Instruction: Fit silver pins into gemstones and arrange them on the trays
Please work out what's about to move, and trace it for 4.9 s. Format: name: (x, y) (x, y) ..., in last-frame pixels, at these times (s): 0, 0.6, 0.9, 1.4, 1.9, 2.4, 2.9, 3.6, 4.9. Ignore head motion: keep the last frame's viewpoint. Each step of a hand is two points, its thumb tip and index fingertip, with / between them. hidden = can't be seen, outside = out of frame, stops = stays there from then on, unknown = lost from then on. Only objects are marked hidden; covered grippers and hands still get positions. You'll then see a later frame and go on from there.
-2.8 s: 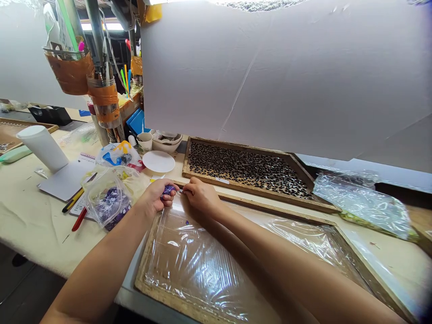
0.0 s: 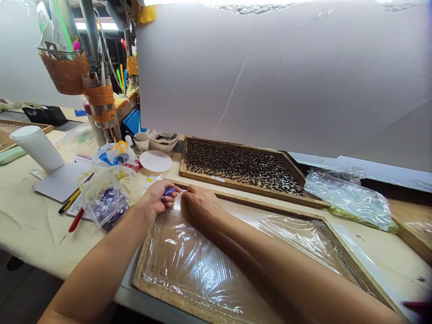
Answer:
handful of purple gemstones: (169, 191) (175, 196) stops
left hand: (176, 188)/(179, 188) (183, 191)/(182, 192) (182, 192)/(183, 193) (185, 192)/(185, 193) (185, 192)/(186, 194) (186, 193)/(186, 194) (179, 189)/(179, 190) (179, 188)/(178, 190) (181, 189)/(182, 191)
right hand: (186, 200)/(186, 201) (185, 195)/(179, 195) (184, 195)/(182, 193) (185, 193)/(186, 193) (185, 194)/(185, 192) (184, 192)/(185, 191) (191, 190)/(189, 191) (190, 194)/(188, 197) (186, 191)/(186, 192)

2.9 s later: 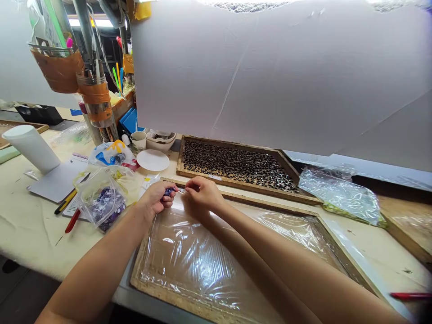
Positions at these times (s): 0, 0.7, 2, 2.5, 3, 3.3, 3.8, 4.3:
right hand: (188, 189)/(186, 190) (187, 193)/(185, 196) (182, 190)/(182, 191) (189, 190)/(190, 194) (190, 197)/(189, 199) (189, 188)/(185, 190) (179, 194)/(173, 194) (180, 192)/(179, 193)

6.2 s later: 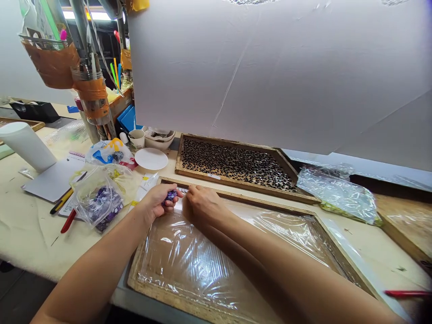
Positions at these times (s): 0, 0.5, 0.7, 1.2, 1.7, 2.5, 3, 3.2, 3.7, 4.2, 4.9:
left hand: (177, 187)/(180, 194) (179, 187)/(182, 193) (179, 187)/(182, 196) (175, 187)/(180, 195) (177, 188)/(184, 197) (185, 193)/(184, 196) (187, 196)/(187, 198) (182, 193)/(185, 196) (182, 193)/(184, 195) (181, 193)/(185, 195) (180, 189)/(183, 193)
right hand: (189, 201)/(189, 201) (181, 196)/(175, 196) (187, 191)/(184, 192) (195, 192)/(195, 195) (194, 197)/(195, 198) (186, 194)/(187, 196) (194, 191)/(193, 194) (201, 191)/(201, 193) (199, 193)/(198, 195) (197, 198)/(197, 202) (181, 193)/(176, 191)

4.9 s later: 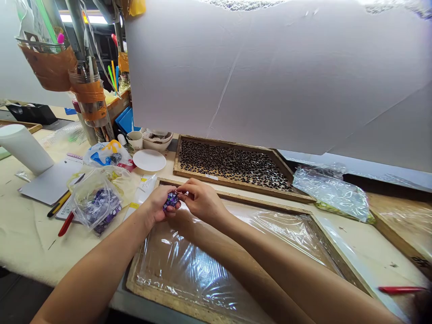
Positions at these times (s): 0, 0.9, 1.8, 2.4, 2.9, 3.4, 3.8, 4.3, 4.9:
handful of purple gemstones: (171, 199) (172, 201) (172, 201) (171, 202) (172, 203) (169, 201) (175, 207) (172, 203) (170, 202)
left hand: (178, 190)/(181, 195) (184, 198)/(186, 200) (183, 200)/(186, 201) (178, 187)/(180, 195) (172, 179)/(180, 193) (184, 194)/(180, 196) (190, 201)/(189, 206) (185, 196)/(183, 202) (183, 196)/(182, 200)
right hand: (179, 195)/(174, 193) (199, 192)/(199, 194) (196, 200)/(196, 204) (180, 197)/(175, 196) (172, 193)/(171, 194) (182, 194)/(181, 193) (197, 203)/(198, 208) (249, 228)/(251, 235) (257, 241)/(252, 241)

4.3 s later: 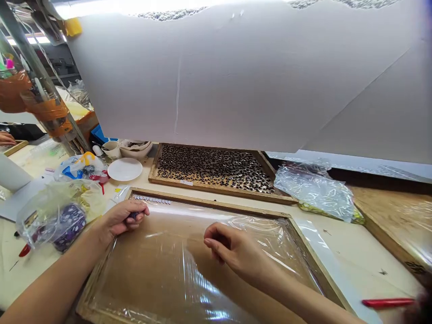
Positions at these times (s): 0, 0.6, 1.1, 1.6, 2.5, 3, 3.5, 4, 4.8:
handful of purple gemstones: (134, 215) (131, 215) (136, 204) (142, 220) (154, 211) stops
left hand: (147, 208)/(146, 214) (145, 208)/(144, 212) (148, 197)/(147, 201) (154, 212)/(153, 218) (163, 208)/(164, 211) (164, 209)/(164, 212) (163, 208)/(164, 210) (161, 195)/(164, 213) (169, 209)/(164, 210)
right hand: (206, 239)/(209, 246) (206, 255)/(204, 254) (182, 213)/(182, 217) (183, 208)/(182, 211) (175, 200)/(176, 206) (174, 201)/(175, 207) (172, 211)/(172, 212) (166, 210)/(159, 209) (171, 209)/(167, 210)

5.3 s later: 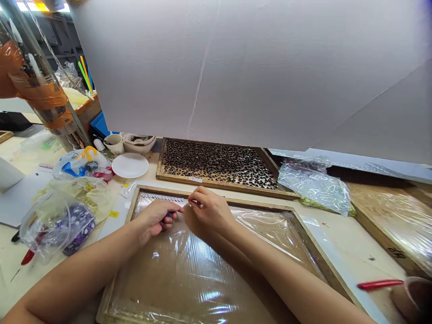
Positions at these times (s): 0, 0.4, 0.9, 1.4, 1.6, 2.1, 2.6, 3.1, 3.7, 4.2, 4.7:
left hand: (183, 209)/(183, 211) (183, 210)/(183, 212) (183, 210)/(183, 212) (177, 198)/(181, 213) (176, 196)/(183, 215) (185, 210)/(183, 213) (185, 207)/(183, 211) (182, 212)/(185, 215) (184, 213)/(185, 215) (178, 211)/(184, 213) (186, 211)/(182, 212)
right hand: (192, 201)/(189, 204) (188, 200)/(186, 204) (190, 210)/(187, 210) (182, 212)/(175, 211) (179, 215)/(172, 214) (187, 211)/(187, 214) (187, 209)/(182, 210) (190, 209)/(193, 208) (181, 212)/(188, 211) (185, 206)/(180, 207) (186, 209)/(187, 211)

